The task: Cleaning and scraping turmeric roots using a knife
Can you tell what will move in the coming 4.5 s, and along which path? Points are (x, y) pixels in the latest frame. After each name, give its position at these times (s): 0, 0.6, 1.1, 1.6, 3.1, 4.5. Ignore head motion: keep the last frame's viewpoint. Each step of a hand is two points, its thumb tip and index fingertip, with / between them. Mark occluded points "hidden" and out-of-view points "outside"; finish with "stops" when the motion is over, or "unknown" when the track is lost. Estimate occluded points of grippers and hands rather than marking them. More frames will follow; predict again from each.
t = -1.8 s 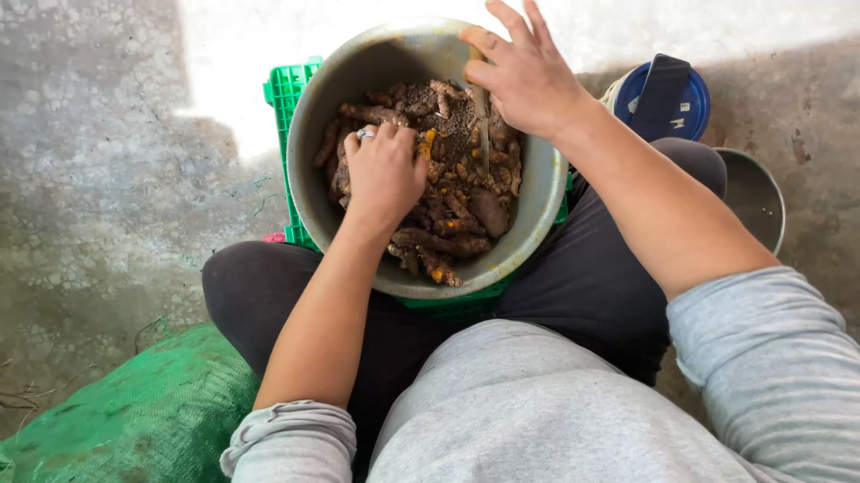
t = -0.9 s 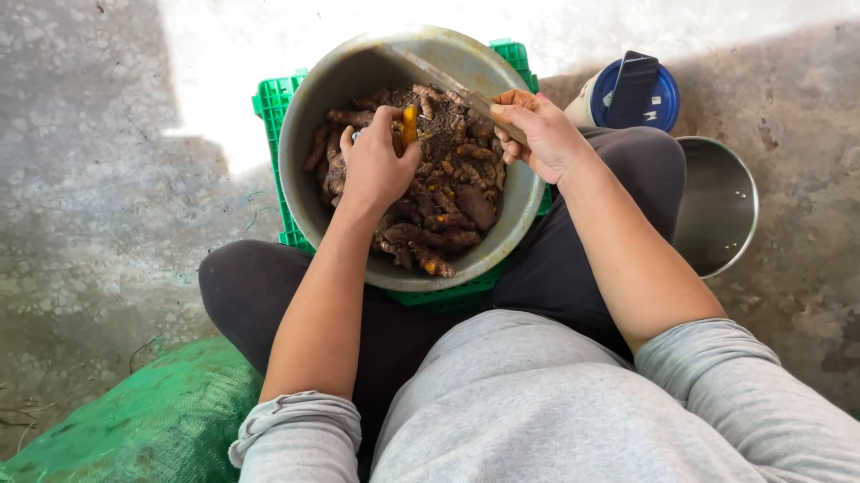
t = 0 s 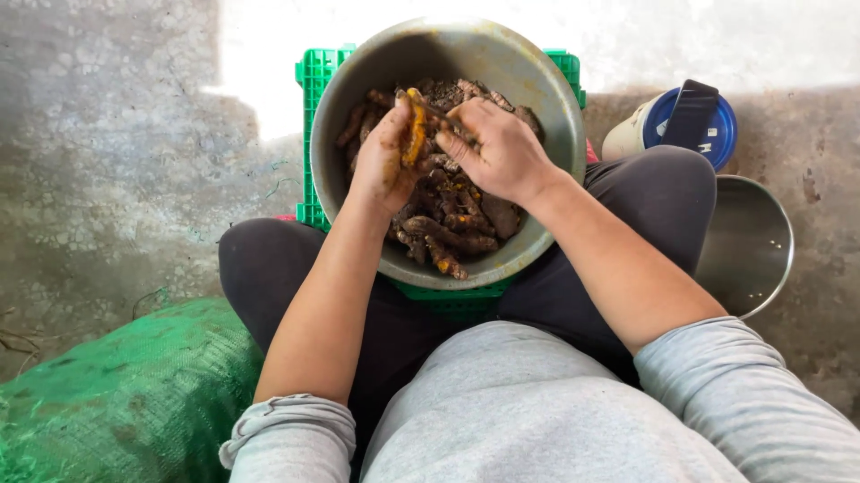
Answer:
wooden-handled knife: (451, 126) (463, 110) (448, 135) (450, 117) (453, 126) (442, 139)
partly peeled orange turmeric root: (417, 129) (445, 127) (430, 110) (427, 118) (424, 126) (425, 124)
left hand: (405, 99)/(423, 110) (432, 91)/(443, 108) (412, 82)/(438, 85) (402, 90)/(427, 87) (401, 91)/(436, 96) (407, 90)/(432, 100)
right hand: (441, 133)/(454, 139) (432, 168)/(477, 122) (425, 152)/(469, 145) (423, 155)/(466, 128) (420, 168)/(465, 130) (419, 162)/(460, 147)

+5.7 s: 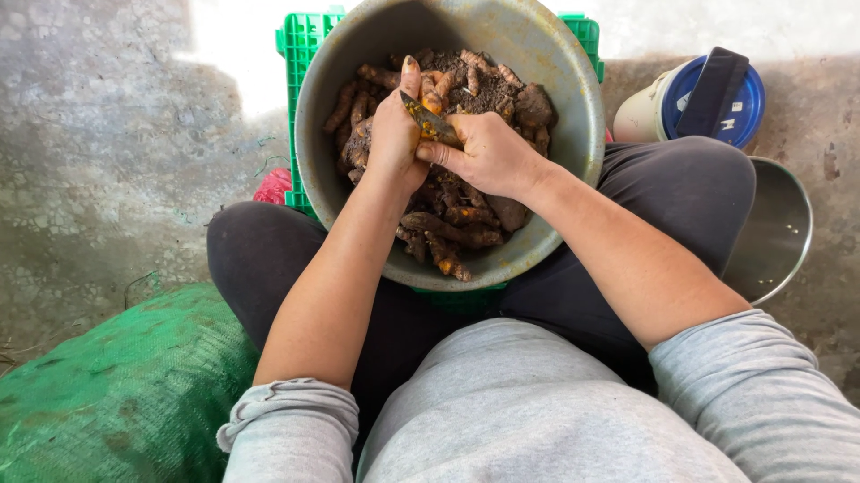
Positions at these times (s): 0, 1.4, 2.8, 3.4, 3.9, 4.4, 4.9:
wooden-handled knife: (443, 130) (449, 106) (443, 123) (446, 117) (449, 120) (441, 127) (466, 88)
partly peeled orange turmeric root: (433, 105) (428, 115) (428, 117) (424, 110) (427, 106) (420, 104) (426, 78)
left hand: (411, 62)/(438, 87) (421, 63)/(451, 76) (420, 64)/(439, 66) (403, 60)/(413, 95) (408, 61)/(428, 85) (394, 69)/(421, 79) (384, 50)/(399, 70)
right hand: (418, 150)/(445, 159) (412, 155)/(435, 99) (414, 150)/(445, 142) (418, 148)/(446, 129) (421, 149)/(460, 132) (417, 145)/(456, 131) (449, 107)/(464, 104)

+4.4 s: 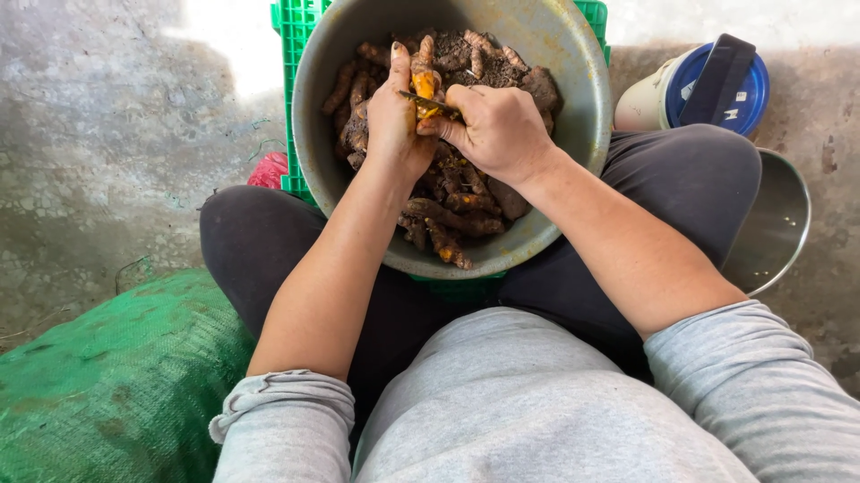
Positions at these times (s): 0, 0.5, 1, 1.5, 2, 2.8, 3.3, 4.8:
wooden-handled knife: (446, 110) (474, 69) (520, 64) (482, 65) (467, 92) (454, 95) (476, 98) (437, 110)
partly peeled orange turmeric root: (425, 86) (433, 57) (454, 62) (435, 92) (436, 118) (425, 100) (442, 112) (389, 89)
left hand: (398, 48)/(425, 59) (389, 26)/(404, 48) (432, 84)/(411, 73) (424, 86)/(438, 73) (430, 103)/(436, 95) (419, 110)/(424, 89) (443, 126)/(442, 103) (407, 78)/(392, 46)
right hand: (422, 128)/(462, 114) (457, 88)/(472, 86) (472, 75)/(494, 86) (486, 86)/(479, 19) (453, 105)/(463, 36) (451, 111)/(438, 54) (476, 109)/(445, 64) (439, 121)/(445, 117)

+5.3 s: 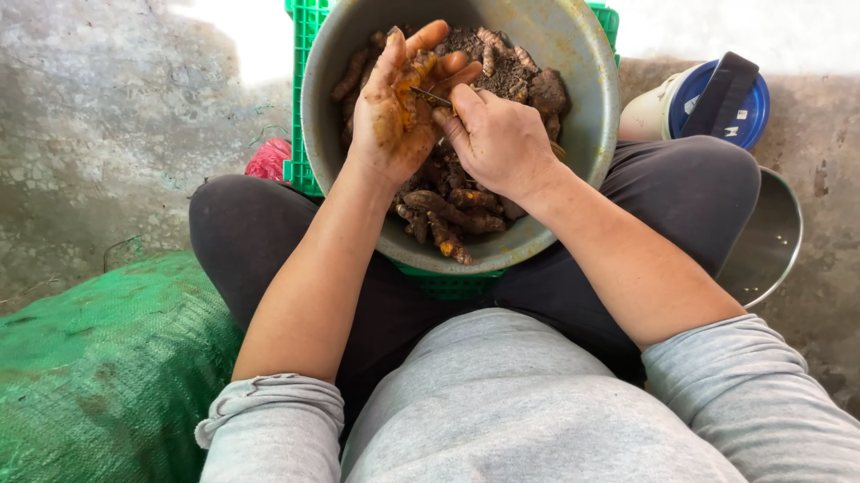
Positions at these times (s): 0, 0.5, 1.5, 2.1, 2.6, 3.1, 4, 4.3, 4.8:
wooden-handled knife: (443, 102) (444, 110) (442, 97) (439, 110) (438, 100) (447, 122) (441, 113) (442, 114) (461, 85)
partly peeled orange turmeric root: (408, 94) (419, 94) (421, 101) (418, 85) (418, 90) (419, 81) (426, 88) (425, 84) (421, 75)
left hand: (393, 36)/(444, 30) (400, 48)/(448, 54) (416, 30)/(456, 42) (392, 27)/(452, 34) (388, 37)/(450, 33) (383, 24)/(447, 27) (392, 35)/(444, 41) (389, 34)/(439, 39) (368, 31)/(417, 32)
right hand: (441, 114)/(466, 115) (444, 124)/(464, 116) (441, 106)/(461, 120) (436, 123)/(451, 122) (439, 110)/(454, 109) (428, 137)/(464, 130) (424, 133)/(466, 120) (426, 131)/(472, 125) (442, 111)/(481, 104)

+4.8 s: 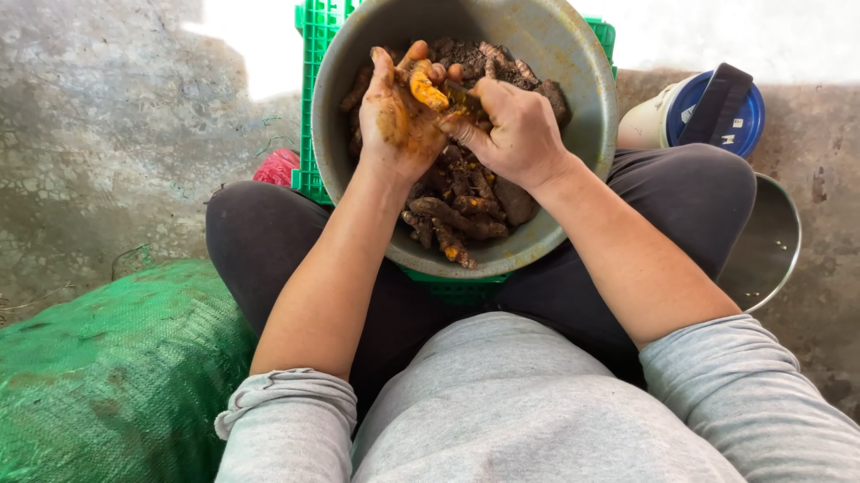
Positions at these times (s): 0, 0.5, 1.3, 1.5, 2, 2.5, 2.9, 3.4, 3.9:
wooden-handled knife: (465, 98) (504, 74) (462, 128) (469, 124) (497, 78) (472, 91) (470, 103) (459, 128) (461, 129)
partly peeled orange turmeric root: (426, 89) (469, 85) (433, 124) (438, 124) (437, 80) (460, 88) (448, 80) (433, 122) (425, 124)
left hand: (375, 48)/(423, 49) (443, 59)/(454, 88) (446, 92)/(421, 119) (444, 92)/(424, 114) (435, 84)/(431, 83) (452, 86)/(457, 91) (443, 77)/(440, 89) (415, 48)/(441, 92) (391, 40)/(414, 94)
right hand: (447, 123)/(484, 116) (471, 95)/(482, 97) (437, 156)/(494, 140) (436, 156)/(493, 130) (475, 93)/(485, 97) (435, 128)/(482, 101) (440, 128)/(484, 117) (424, 168)/(467, 144) (433, 158)/(491, 139)

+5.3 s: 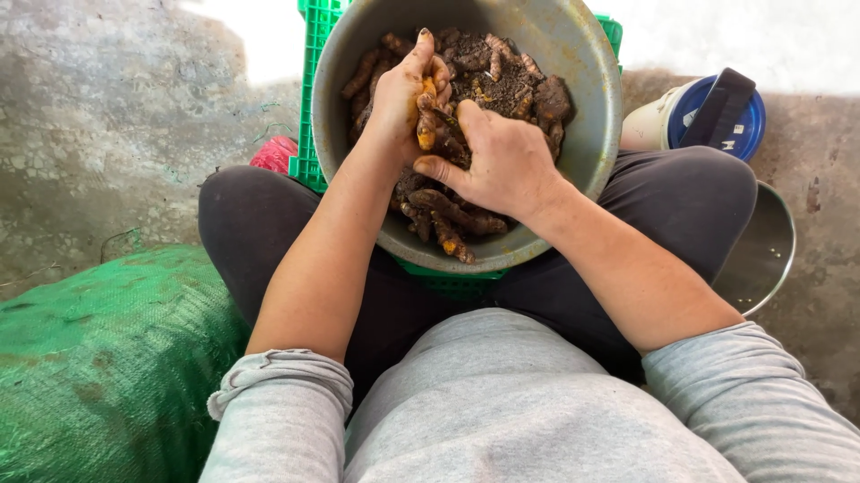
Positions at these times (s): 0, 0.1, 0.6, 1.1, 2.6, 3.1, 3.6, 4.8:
wooden-handled knife: (454, 130) (453, 131) (454, 128) (458, 131) (465, 108) (456, 112) (453, 114) (454, 120)
left hand: (427, 30)/(437, 80) (430, 32)/(436, 82) (435, 33)/(438, 83) (424, 22)/(444, 91) (421, 28)/(435, 76) (419, 35)/(437, 76) (429, 53)/(430, 77) (418, 31)/(424, 74)
right hand: (418, 166)/(473, 136) (422, 157)/(470, 139) (420, 161)/(474, 140) (421, 166)/(479, 145) (431, 144)/(480, 120) (425, 143)/(476, 122) (426, 140)/(452, 105) (429, 146)/(480, 134)

